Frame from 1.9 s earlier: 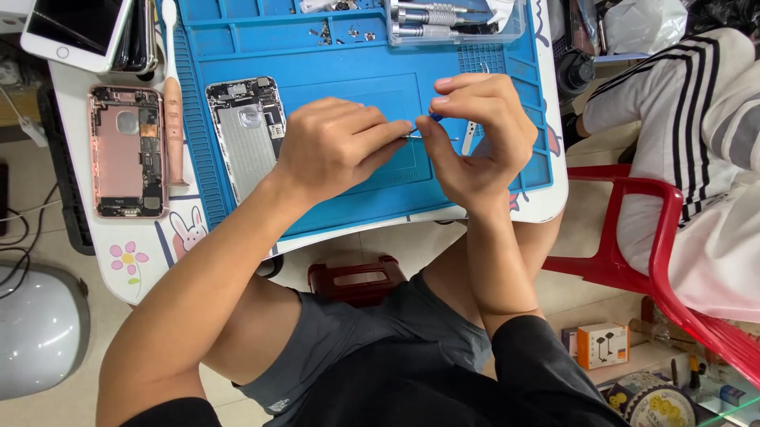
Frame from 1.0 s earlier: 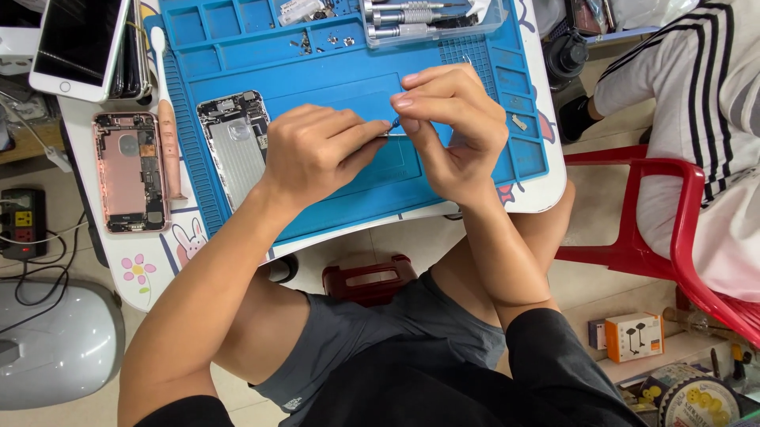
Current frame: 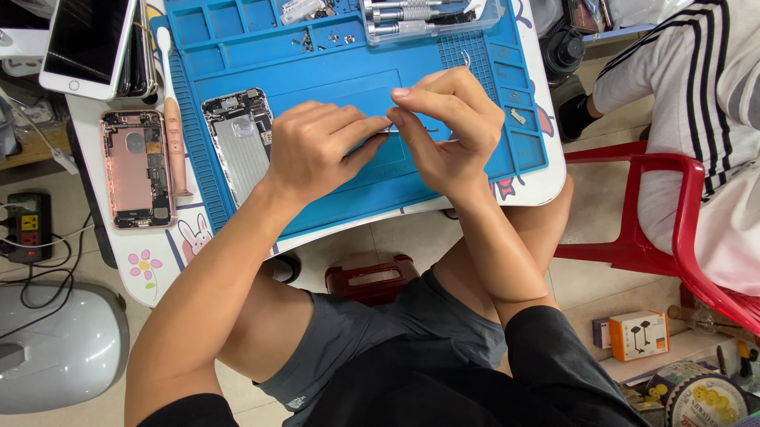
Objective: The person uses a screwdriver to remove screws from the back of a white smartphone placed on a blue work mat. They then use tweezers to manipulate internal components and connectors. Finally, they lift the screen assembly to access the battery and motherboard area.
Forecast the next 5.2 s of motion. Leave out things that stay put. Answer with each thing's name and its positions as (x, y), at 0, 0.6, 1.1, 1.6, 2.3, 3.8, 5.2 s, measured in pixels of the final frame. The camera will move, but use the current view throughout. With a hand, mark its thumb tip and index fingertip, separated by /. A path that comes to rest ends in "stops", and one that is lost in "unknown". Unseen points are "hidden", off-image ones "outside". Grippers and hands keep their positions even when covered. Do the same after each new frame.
blue-handled screwdriver: (445, 93) (509, 63) outside outside (403, 0) stops
white phone screen assembly: (382, 133) (392, 128) (369, 123) (365, 120) (367, 133) (365, 145) (364, 142)
small metal bracket: (518, 116) hidden hidden hidden (516, 114) (389, 134) (398, 138)
left hand: (387, 128)/(384, 126) (374, 118)/(392, 122) (364, 127)/(370, 147) (380, 156)/(383, 144) (388, 157)/(377, 113) (379, 165)/(381, 150) (377, 167)/(386, 148)
right hand: (396, 101)/(398, 99) (497, 69)/(506, 58) outside outside (520, 117)/(524, 115) (401, 136)/(388, 132) (403, 146)/(402, 128)

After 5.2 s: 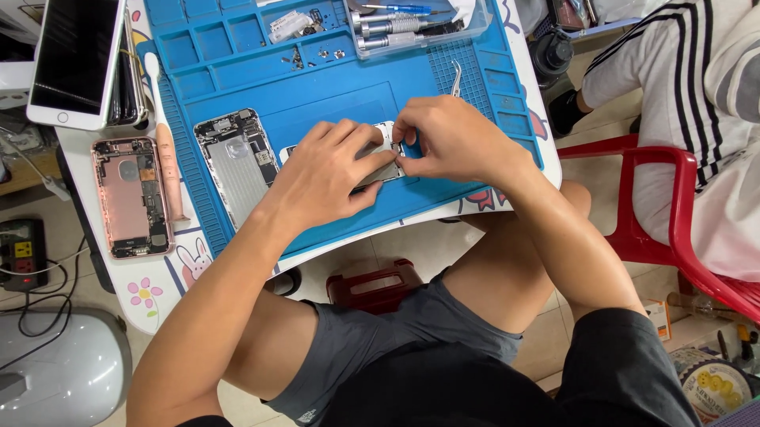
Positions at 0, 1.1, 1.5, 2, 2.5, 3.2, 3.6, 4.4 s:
curved metal tweezers: (456, 79) (456, 79) (456, 79) (456, 79) (456, 79) (456, 79) (447, 131) (583, 119)
right hand: (401, 158)/(400, 140) (402, 154)/(399, 148) (403, 156)/(402, 144) (401, 158)/(402, 145) (404, 159)/(404, 146) (457, 97)/(432, 101) (474, 89)/(469, 112) (537, 110)/(534, 108)

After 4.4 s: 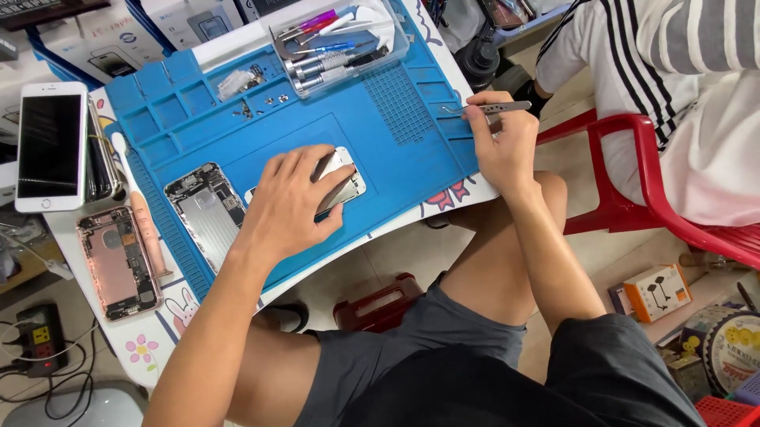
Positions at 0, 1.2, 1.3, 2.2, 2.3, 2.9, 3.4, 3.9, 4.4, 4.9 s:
curved metal tweezers: (489, 108) (481, 109) (480, 109) (432, 145) (387, 166) (375, 129) (348, 190) (349, 188) (347, 188) (363, 166)
left hand: (336, 204)/(347, 171) (341, 205)/(346, 168) (341, 205)/(345, 169) (339, 183)/(340, 166) (341, 177)/(339, 173) (315, 162)/(316, 171) (318, 160)/(312, 168) (318, 159)/(314, 166) (325, 165)/(318, 170) (340, 184)/(326, 168)
right hand: (472, 107)/(469, 106) (464, 108)/(460, 109) (464, 108)/(459, 107) (412, 146)/(411, 145) (370, 171)/(368, 171) (362, 135)/(360, 137) (349, 173)/(343, 180) (350, 171)/(347, 180) (347, 174)/(346, 181) (363, 164)/(359, 163)

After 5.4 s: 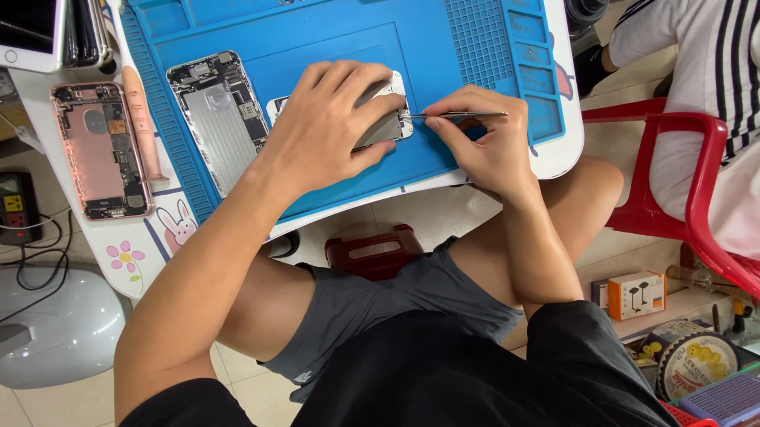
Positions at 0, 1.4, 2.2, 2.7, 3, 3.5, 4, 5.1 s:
blue-handled screwdriver: hidden hidden hidden (437, 77) (450, 86) (421, 101) stops
curved metal tweezers: (457, 115) (485, 85) (450, 45) stops
right hand: (430, 114)/(426, 115) (474, 67)/(464, 60) unknown

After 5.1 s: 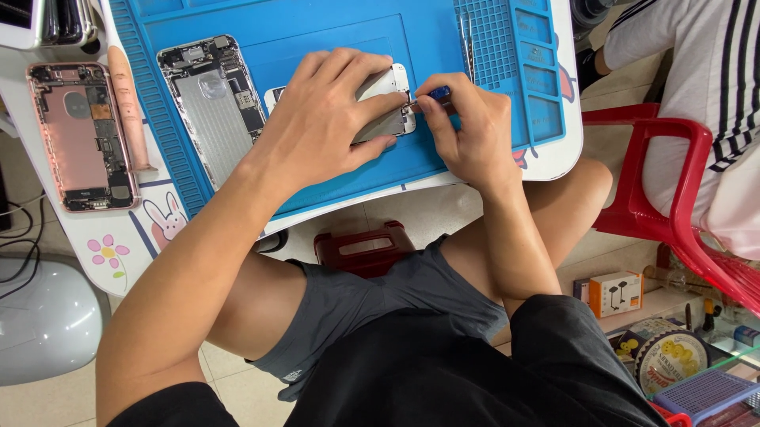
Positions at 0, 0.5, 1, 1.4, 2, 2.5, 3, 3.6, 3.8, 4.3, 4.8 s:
blue-handled screwdriver: (430, 97) (419, 96) (410, 96) hidden hidden hidden hidden (514, 79) (626, 55) (578, 55) (570, 76)
right hand: (427, 96)/(421, 95) (406, 94)/(407, 77) (420, 89)/(395, 77) (410, 80)/(408, 69) (425, 78)/(402, 64) (417, 85)/(400, 77) (407, 86)/(395, 72) (494, 73)/(501, 73) (632, 45)/(616, 47) (580, 48)/(570, 45) (582, 68)/(560, 68)

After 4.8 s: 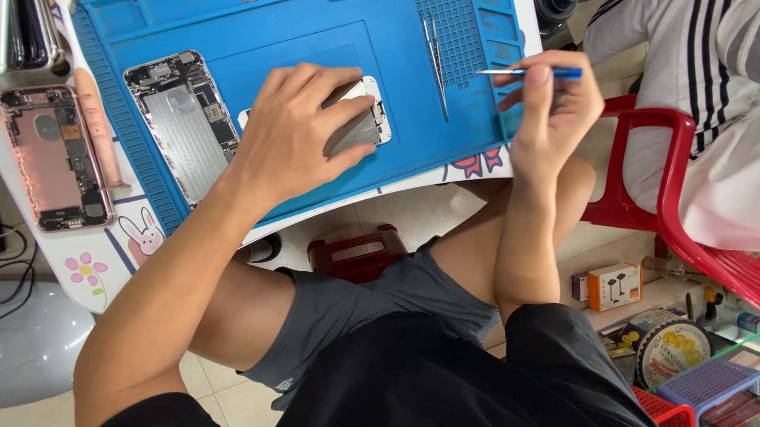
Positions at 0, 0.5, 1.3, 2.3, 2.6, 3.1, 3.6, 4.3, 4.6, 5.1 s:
blue-handled screwdriver: (532, 72) (419, 99) (416, 102) (414, 109) (414, 109) (413, 110) (423, 91) (406, 89) stops
left hand: (372, 149)/(367, 104) (371, 112)/(363, 109) (369, 111)/(362, 115) (369, 117)/(364, 118) (369, 119)/(365, 120) (368, 115)/(365, 117) (377, 134)/(364, 99) (375, 140)/(368, 111) stops
right hand: (541, 65)/(523, 66) (429, 90)/(416, 96) (419, 95)/(410, 97) (419, 102)/(406, 101) (420, 105)/(407, 103) (418, 105)/(408, 104) (418, 82)/(414, 87) (397, 82)/(395, 86) stops

